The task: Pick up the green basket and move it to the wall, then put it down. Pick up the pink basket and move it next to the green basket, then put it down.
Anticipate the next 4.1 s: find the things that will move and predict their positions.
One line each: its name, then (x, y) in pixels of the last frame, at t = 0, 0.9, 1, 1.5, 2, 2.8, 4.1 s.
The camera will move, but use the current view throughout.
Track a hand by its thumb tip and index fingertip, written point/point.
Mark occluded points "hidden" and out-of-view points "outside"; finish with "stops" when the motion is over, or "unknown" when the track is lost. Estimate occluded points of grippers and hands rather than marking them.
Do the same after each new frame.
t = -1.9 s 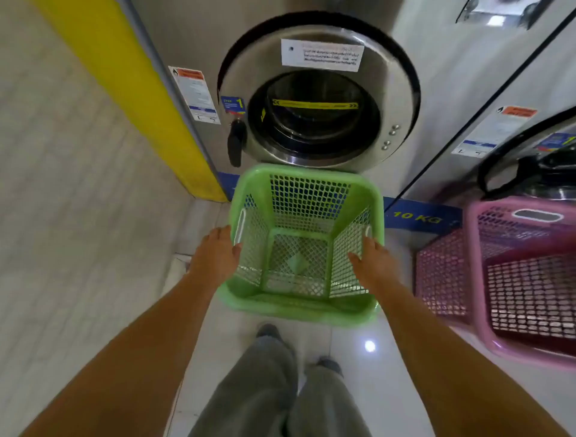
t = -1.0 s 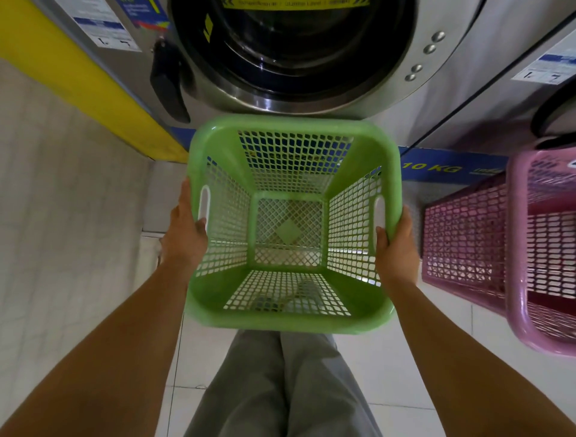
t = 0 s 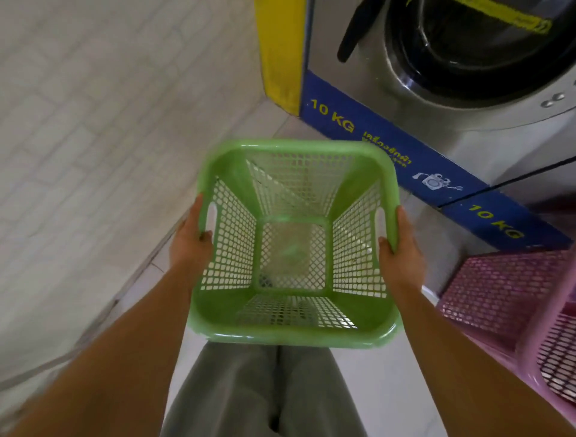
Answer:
green plastic laundry basket: (295, 245) (206, 284) (208, 286) (211, 295) (207, 288) stops
pink plastic laundry basket: (517, 315) (517, 315) (517, 315) (517, 315) (517, 315) (517, 315) (500, 310)
left hand: (206, 234)/(200, 194) (117, 323)/(106, 286) (121, 326)/(110, 290) (142, 322)/(120, 306) (176, 335)/(166, 319) (479, 419)/(455, 374) (573, 317)/(553, 282)
right hand: (384, 240)/(402, 208) (257, 260)/(264, 233) (259, 265)/(264, 238) (252, 286)/(264, 258) (289, 350)/(305, 321) outside outside

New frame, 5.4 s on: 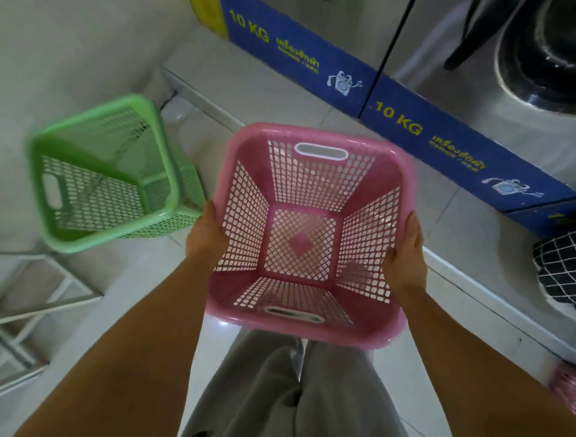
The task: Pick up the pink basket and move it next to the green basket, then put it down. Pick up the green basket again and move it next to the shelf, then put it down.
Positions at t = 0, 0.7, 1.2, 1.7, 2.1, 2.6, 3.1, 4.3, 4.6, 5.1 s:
green plastic laundry basket: (117, 176) (117, 176) (117, 176) (117, 176) (117, 176) (117, 176) (117, 176) (87, 202) (49, 237) (3, 332)
pink plastic laundry basket: (308, 236) (277, 249) stops
left hand: (219, 228)/(209, 200) (199, 263)/(188, 242) (219, 269)/(199, 249) (214, 273)/(199, 259) (117, 276)/(106, 263) (26, 255)/(18, 246) (44, 202)/(33, 198) outside outside outside
right hand: (393, 253)/(414, 216) (331, 245)/(347, 221) (329, 254)/(344, 229) (309, 264)/(321, 241) (225, 264)/(239, 238) (129, 226)/(143, 203) (139, 169)/(152, 147) (120, 164)/(114, 133) (81, 200)/(71, 164) (22, 282)/outside

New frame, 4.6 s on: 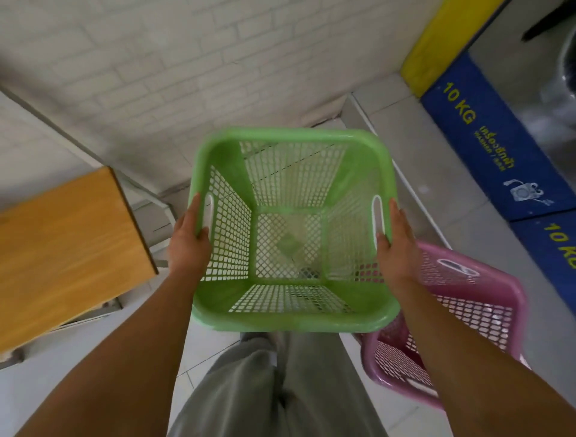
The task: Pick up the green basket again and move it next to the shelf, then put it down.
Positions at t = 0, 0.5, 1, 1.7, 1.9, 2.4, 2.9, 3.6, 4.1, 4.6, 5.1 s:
green plastic laundry basket: (292, 234) (248, 331) outside outside outside outside outside outside outside outside outside
left hand: (203, 230)/(197, 193) (122, 357)/(104, 315) outside outside outside outside outside outside outside outside outside
right hand: (379, 231)/(394, 199) (352, 300)/(360, 258) (287, 380)/(271, 336) outside outside outside outside outside outside outside outside

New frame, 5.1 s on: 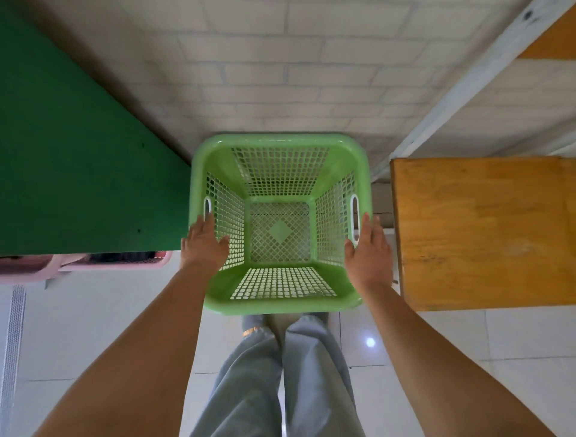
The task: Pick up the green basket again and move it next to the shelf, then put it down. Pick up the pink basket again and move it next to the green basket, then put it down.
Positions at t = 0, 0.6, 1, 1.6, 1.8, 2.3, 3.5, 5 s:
left hand: (226, 236)/(209, 208) (298, 285)/(292, 250) (505, 357)/(487, 306) outside outside outside outside outside
right hand: (349, 239)/(369, 214) (450, 359)/(472, 323) outside outside outside outside outside outside

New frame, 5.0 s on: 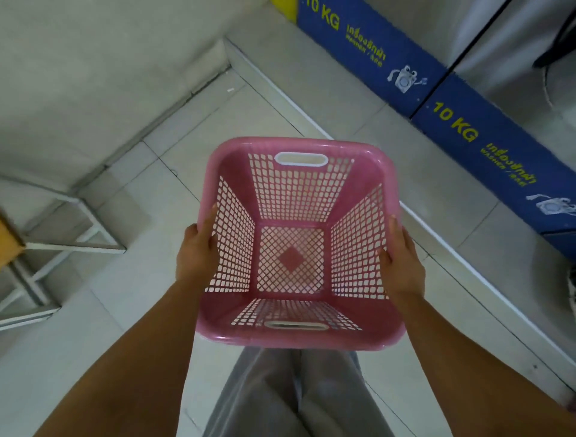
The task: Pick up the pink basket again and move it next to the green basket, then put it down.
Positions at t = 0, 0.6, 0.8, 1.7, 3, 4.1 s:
pink plastic laundry basket: (297, 245) (213, 277) (168, 298) outside hidden outside
left hand: (213, 236)/(213, 204) (71, 336)/(47, 297) (19, 404)/outside outside unknown
right hand: (383, 247)/(395, 217) (306, 229)/(299, 183) (242, 230)/(221, 182) outside unknown

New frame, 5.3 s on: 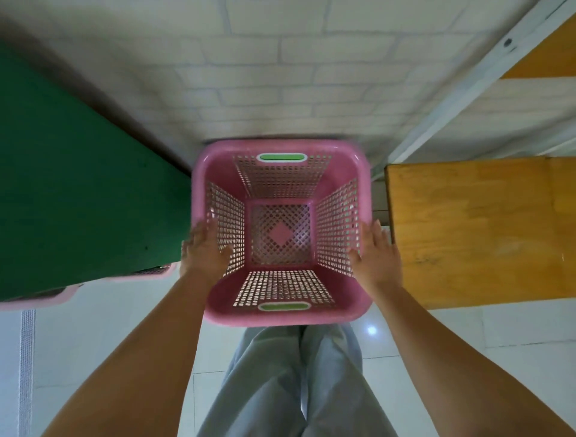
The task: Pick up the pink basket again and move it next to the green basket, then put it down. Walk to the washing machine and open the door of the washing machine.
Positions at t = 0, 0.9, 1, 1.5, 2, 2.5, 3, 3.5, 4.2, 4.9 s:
pink plastic laundry basket: (282, 232) (333, 291) (333, 291) (333, 291) hidden hidden hidden hidden hidden hidden
left hand: (230, 243)/(212, 213) (482, 305)/(459, 263) (546, 337)/(520, 288) outside outside outside outside outside outside outside
right hand: (353, 244)/(366, 218) outside outside outside outside outside outside outside outside outside

